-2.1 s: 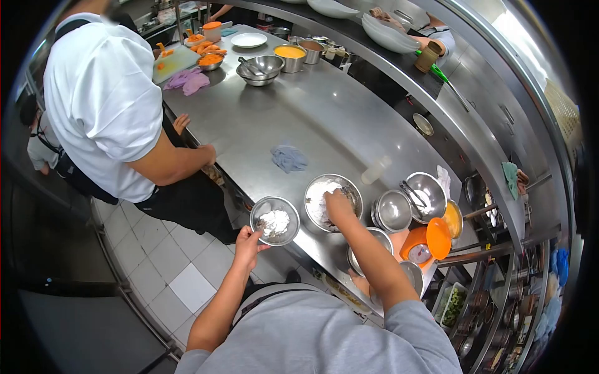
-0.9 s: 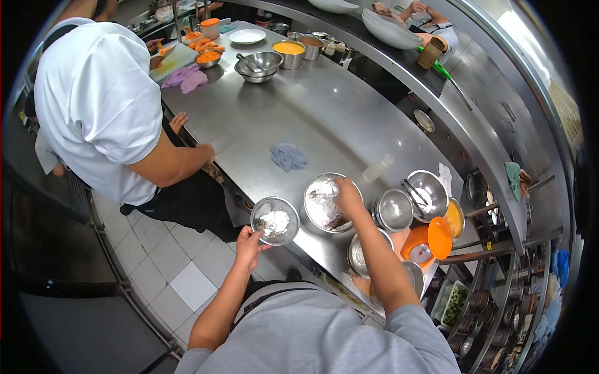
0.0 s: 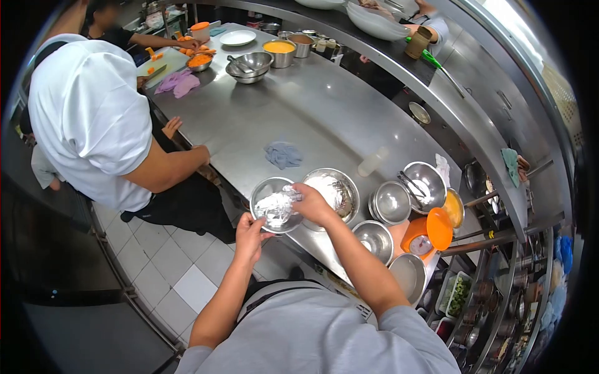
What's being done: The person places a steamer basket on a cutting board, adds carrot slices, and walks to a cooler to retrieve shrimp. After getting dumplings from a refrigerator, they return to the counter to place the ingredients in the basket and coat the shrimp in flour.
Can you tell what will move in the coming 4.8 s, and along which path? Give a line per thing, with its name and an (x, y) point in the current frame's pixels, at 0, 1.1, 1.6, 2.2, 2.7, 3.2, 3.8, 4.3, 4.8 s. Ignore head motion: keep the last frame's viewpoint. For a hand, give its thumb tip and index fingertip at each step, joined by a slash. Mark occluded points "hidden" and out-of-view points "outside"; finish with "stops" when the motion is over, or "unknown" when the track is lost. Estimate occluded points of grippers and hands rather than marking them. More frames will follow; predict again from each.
small steel bowl: (278, 205) (266, 218) (266, 220) (270, 223) (269, 225) (269, 223) (271, 226) (273, 205) (293, 189)
handful of floured shrimp: (285, 199) (266, 219) (267, 222) (269, 224) (268, 227) (268, 225) (269, 229) (272, 207) hidden
handful of floured shrimp: hidden (320, 190) (319, 191) (325, 192) (323, 194) (325, 195) (325, 201) (323, 193) (311, 187)
left hand: (264, 216)/(259, 218) (252, 228)/(248, 229) (254, 229)/(249, 230) (257, 231)/(252, 232) (256, 234)/(252, 235) (256, 231)/(252, 232) (257, 234)/(252, 234) (258, 215)/(254, 215) (279, 199)/(274, 201)
right hand: (291, 204)/(291, 187) (322, 189)/(327, 179) (320, 204)/(314, 193) (334, 189)/(332, 184) (329, 191)/(328, 186) (333, 199)/(331, 195) (327, 210)/(330, 199) (334, 201)/(336, 191) (326, 190)/(328, 175)

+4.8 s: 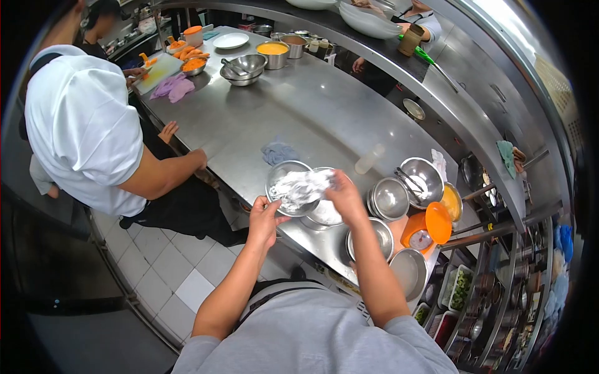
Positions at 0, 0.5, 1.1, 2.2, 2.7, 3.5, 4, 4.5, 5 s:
small steel bowl: (292, 188) (268, 206) (268, 212) (269, 216) (267, 217) (267, 201) (314, 175) (306, 134) (329, 97)
handful of floured shrimp: (310, 186) (269, 210) (268, 215) (269, 219) (266, 221) (268, 207) hidden hidden hidden
handful of floured shrimp: hidden (319, 196) (327, 194) (326, 188) (325, 193) (323, 185) (317, 171) hidden hidden
left hand: (278, 199)/(273, 201) (256, 217)/(251, 219) (255, 223)/(249, 225) (257, 226)/(252, 227) (254, 227)/(249, 228) (253, 212)/(248, 213) (298, 184)/(293, 185) (293, 139)/(289, 139) (316, 117)/(314, 114)
right hand: (325, 189)/(327, 174) (312, 209)/(311, 194) (321, 199)/(328, 185) (323, 191)/(325, 176) (324, 197)/(328, 186) (329, 193)/(330, 177) (328, 173)/(322, 155) (349, 210)/(349, 196) (345, 206)/(350, 194)

